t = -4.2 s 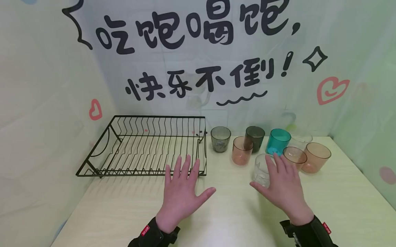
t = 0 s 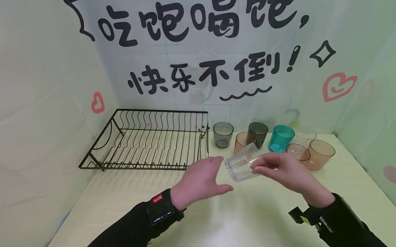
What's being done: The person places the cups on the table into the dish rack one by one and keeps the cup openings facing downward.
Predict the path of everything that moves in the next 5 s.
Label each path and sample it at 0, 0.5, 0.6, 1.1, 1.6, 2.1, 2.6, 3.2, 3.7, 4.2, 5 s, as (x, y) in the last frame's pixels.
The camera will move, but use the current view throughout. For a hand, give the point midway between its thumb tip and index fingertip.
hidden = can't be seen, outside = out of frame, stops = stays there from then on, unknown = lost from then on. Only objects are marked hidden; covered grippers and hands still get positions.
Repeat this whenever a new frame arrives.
clear faceted cup: (244, 163) (239, 164) (238, 164) (232, 163) (230, 159) (226, 160) (216, 152) (183, 142) (161, 134) (138, 129) (124, 124)
left hand: (224, 177) (225, 171) (224, 170) (223, 159) (222, 153) (219, 153) (208, 145) (177, 135) (157, 129) (136, 124) (125, 119)
right hand: (249, 169) (244, 167) (244, 167) (242, 165) (237, 163) (230, 164) (242, 160) (249, 162) (249, 166) (252, 167) (250, 169)

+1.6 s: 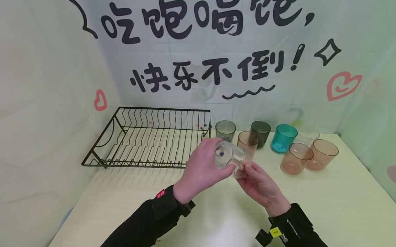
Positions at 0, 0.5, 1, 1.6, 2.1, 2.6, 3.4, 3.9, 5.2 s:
clear faceted cup: (232, 158) (228, 158) (218, 150) (184, 140) (163, 132) (140, 127) (126, 122) (128, 122) (131, 126)
left hand: (224, 152) (222, 152) (210, 144) (179, 134) (160, 127) (139, 122) (127, 117) (129, 119) (130, 123)
right hand: (239, 162) (233, 163) (244, 159) (252, 161) (251, 165) (254, 166) (252, 168) (256, 166) (265, 162)

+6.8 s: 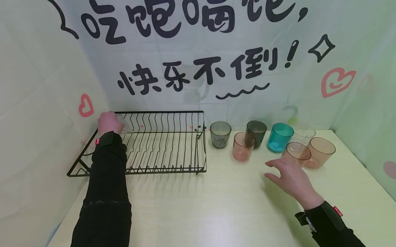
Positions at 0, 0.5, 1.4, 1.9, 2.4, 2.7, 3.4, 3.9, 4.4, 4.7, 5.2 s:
left hand: (119, 124) (118, 125) (131, 113) (155, 125) (175, 142) (187, 153) (204, 168) (212, 172) stops
right hand: (261, 168) (261, 170) (259, 167) (259, 166) (257, 159) (254, 149) (244, 146) (239, 148) (242, 150) stops

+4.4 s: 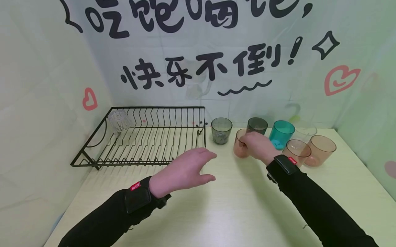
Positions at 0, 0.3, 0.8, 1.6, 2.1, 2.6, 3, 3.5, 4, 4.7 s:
pink translucent cup: (243, 143) (243, 143) (243, 143) (246, 143) (247, 137) (241, 139) (238, 140) (233, 141) (228, 140) (195, 130)
left hand: (212, 166) (211, 166) (210, 166) (207, 161) (206, 155) (219, 151) (223, 145) (221, 141) (216, 137) (189, 127)

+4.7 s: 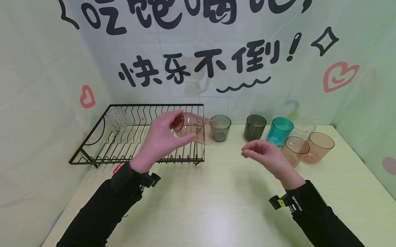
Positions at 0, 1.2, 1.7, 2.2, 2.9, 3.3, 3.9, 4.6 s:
pink translucent cup: (194, 128) (151, 121) (143, 118) stops
left hand: (188, 124) (149, 121) (142, 113) (143, 113) (143, 117) (144, 116) (164, 116) (199, 138)
right hand: (239, 151) (254, 159) (258, 156) (259, 156) (266, 147) (269, 145) (275, 143) (280, 148)

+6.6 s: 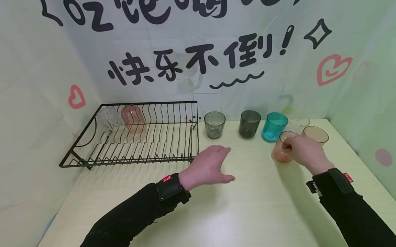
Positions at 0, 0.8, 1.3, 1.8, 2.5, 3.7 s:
pink translucent cup: (285, 148) (264, 145) (252, 145) (247, 142) (241, 139) (196, 116)
left hand: (228, 162) (230, 155) (233, 152) (234, 150) (230, 140) (192, 120)
right hand: (280, 151) (265, 146) (258, 144) (255, 143) (252, 146) (264, 152)

